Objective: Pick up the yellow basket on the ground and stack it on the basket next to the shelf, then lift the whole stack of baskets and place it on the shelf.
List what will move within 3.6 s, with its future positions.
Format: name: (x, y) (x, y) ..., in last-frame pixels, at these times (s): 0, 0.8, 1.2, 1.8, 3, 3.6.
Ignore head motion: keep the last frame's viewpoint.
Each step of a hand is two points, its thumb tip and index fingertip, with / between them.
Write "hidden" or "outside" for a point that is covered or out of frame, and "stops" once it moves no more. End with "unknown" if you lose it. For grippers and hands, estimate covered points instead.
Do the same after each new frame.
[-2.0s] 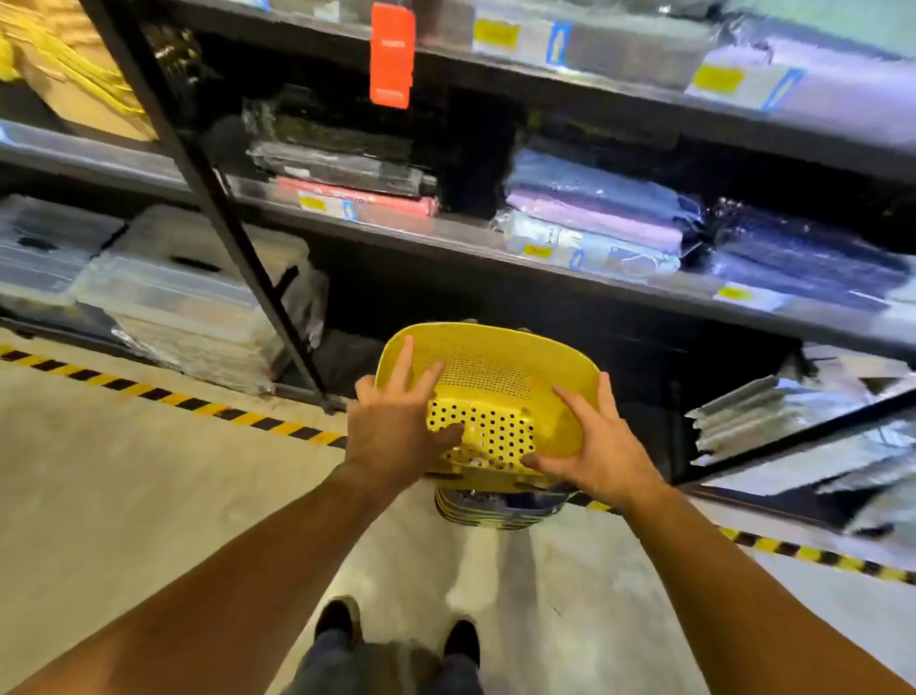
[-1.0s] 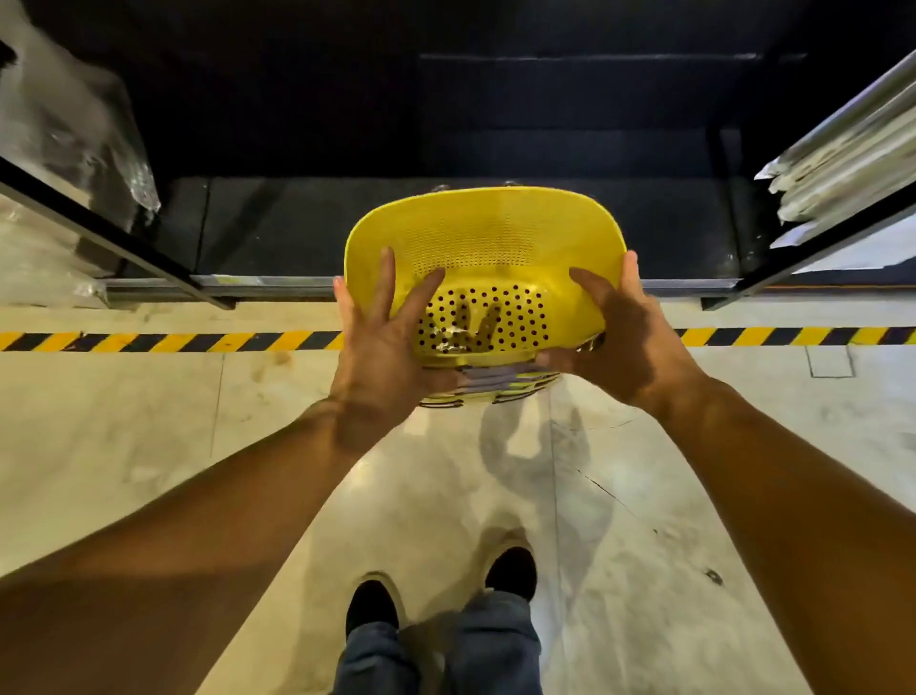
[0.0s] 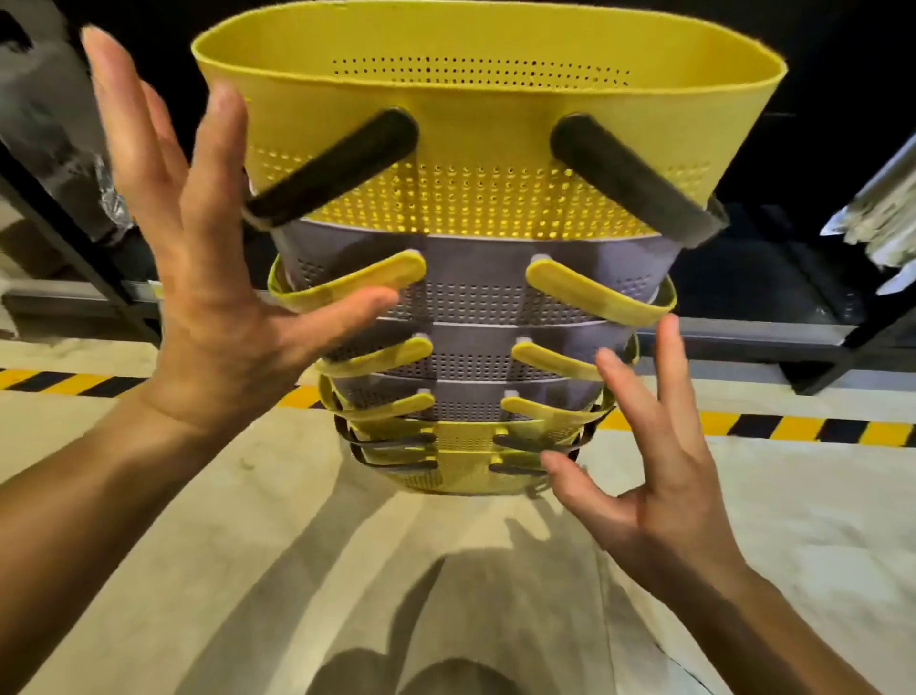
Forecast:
yellow perforated basket with dark handles: (484, 126) (473, 93) (479, 77) (490, 64) outside outside
stack of purple and yellow baskets: (467, 358) (464, 319) (468, 293) (477, 280) (507, 52) (467, 89)
left hand: (381, 275)/(258, 86) (398, 420)/(389, 327) (407, 412)/(388, 310) (414, 391)/(385, 288) (450, 203)/(396, 50) (438, 168)/(401, 88)
right hand: (542, 457)/(590, 344) (520, 421)/(541, 330) (515, 398)/(538, 314) (503, 384)/(536, 299) (552, 196)/(583, 85) (513, 161)/(521, 92)

